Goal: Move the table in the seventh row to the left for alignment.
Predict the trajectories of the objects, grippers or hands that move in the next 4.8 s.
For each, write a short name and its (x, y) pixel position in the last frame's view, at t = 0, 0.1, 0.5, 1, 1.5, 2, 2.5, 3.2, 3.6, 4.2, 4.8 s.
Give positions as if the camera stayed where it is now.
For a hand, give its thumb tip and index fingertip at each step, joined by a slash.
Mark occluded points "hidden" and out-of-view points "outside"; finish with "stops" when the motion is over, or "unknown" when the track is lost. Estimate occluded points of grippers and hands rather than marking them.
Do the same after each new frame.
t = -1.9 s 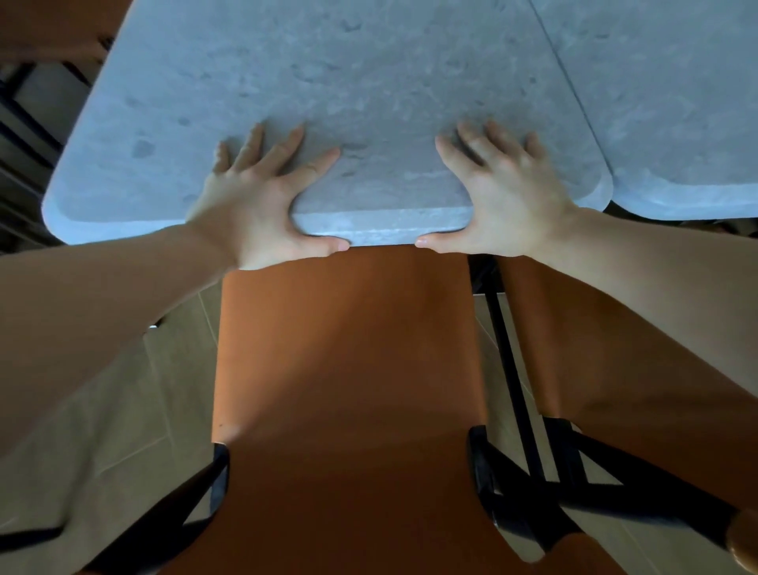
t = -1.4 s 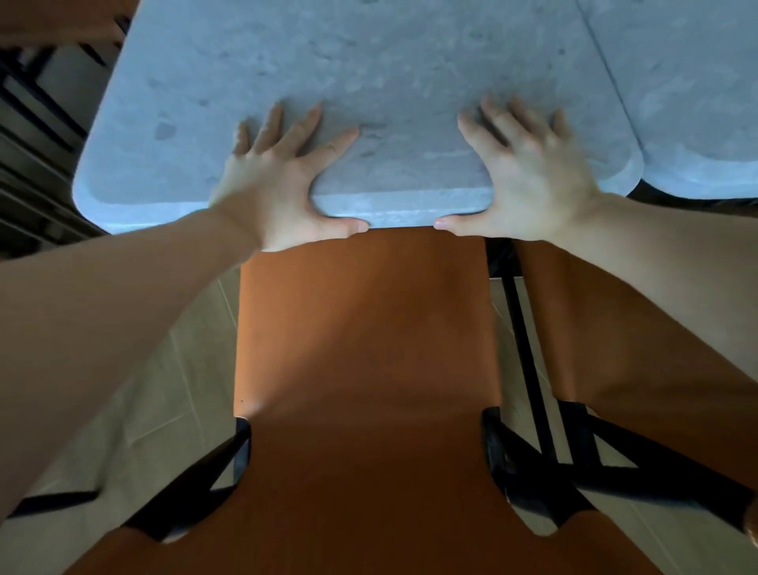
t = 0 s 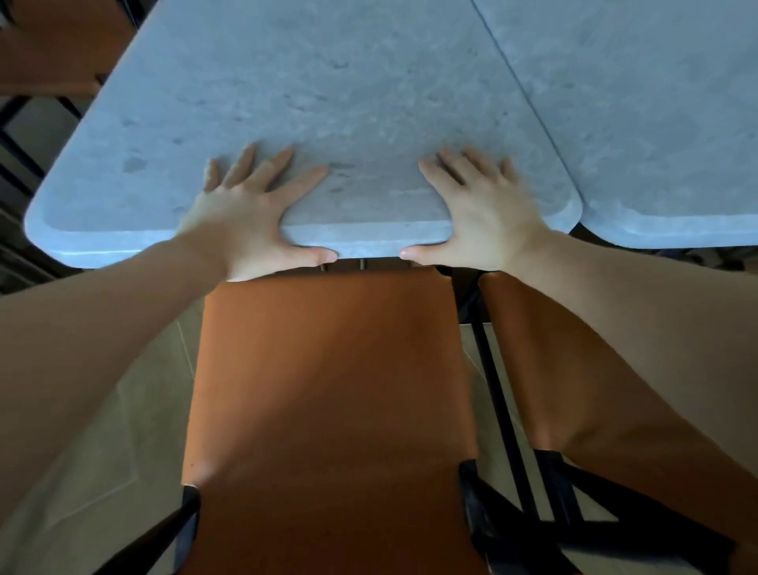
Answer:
grey stone-top table: (314, 95) (315, 104) (325, 121) stops
left hand: (333, 255)/(322, 161) (335, 255)/(323, 162) (359, 233)/(320, 165) (366, 222)/(338, 166) (353, 232)/(334, 172) (355, 222)/(324, 171) unknown
right hand: (406, 254)/(431, 166) (405, 256)/(431, 167) (408, 252)/(430, 155) (420, 227)/(435, 156) (422, 232)/(433, 160) (456, 158)/(460, 129) unknown

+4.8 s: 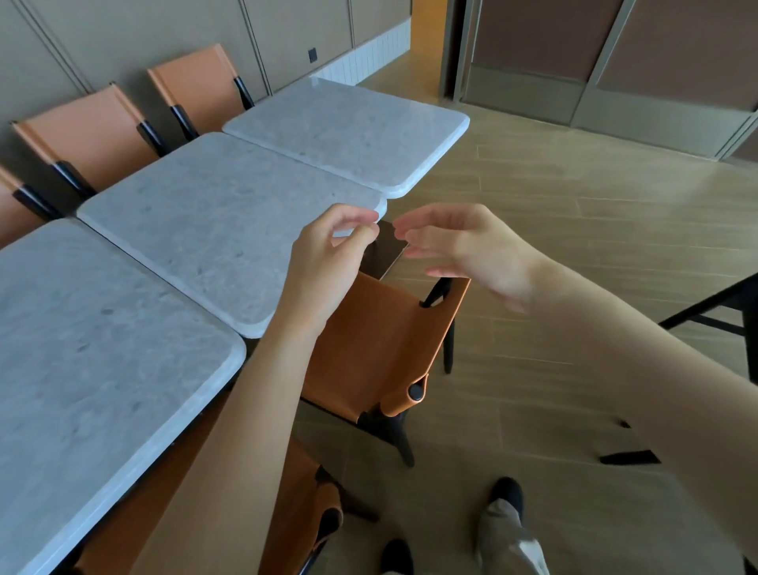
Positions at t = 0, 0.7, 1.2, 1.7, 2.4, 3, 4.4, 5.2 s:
grey stone-top table: (349, 130) (349, 130) (349, 130) (349, 130) (349, 130) (349, 130) (386, 128) (388, 125)
left hand: (371, 223)/(383, 214) (501, 151)/(501, 136) (452, 147)/(447, 140) (414, 173)/(407, 174) (361, 209)/(349, 212) (430, 171)/(408, 171) (402, 197)/(391, 163) (408, 195)/(394, 163)
right hand: (408, 233)/(392, 225) (537, 138)/(525, 137) (483, 127)/(475, 127) (431, 155)/(422, 155) (371, 187)/(361, 188) (429, 164)/(413, 159) (425, 179)/(399, 164) (424, 180)/(402, 159)

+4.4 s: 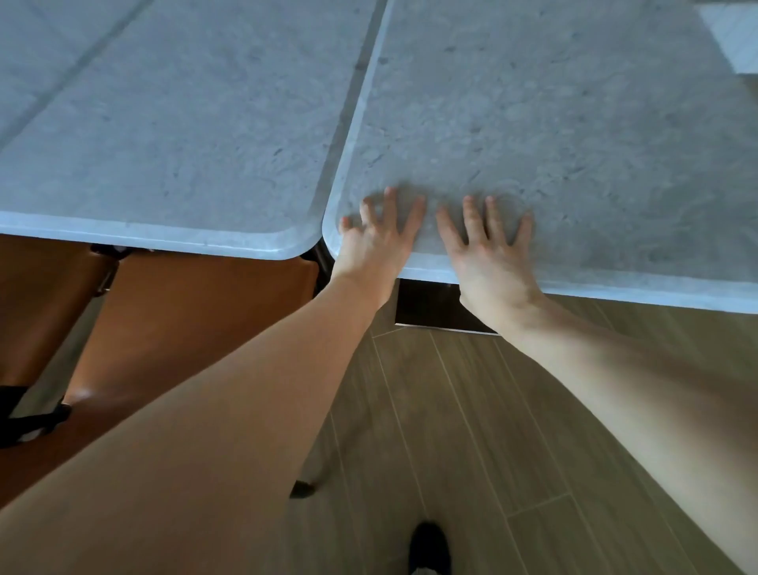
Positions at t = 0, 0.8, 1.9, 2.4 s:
grey stone-top table: (551, 124) (559, 116) (530, 128) (504, 134)
left hand: (370, 270)/(415, 192) (379, 281)/(419, 197) (638, 291)/(651, 220) (648, 310)/(708, 224)
right hand: (480, 293)/(451, 212) (474, 292)/(454, 208) (727, 248)/(748, 230) outside

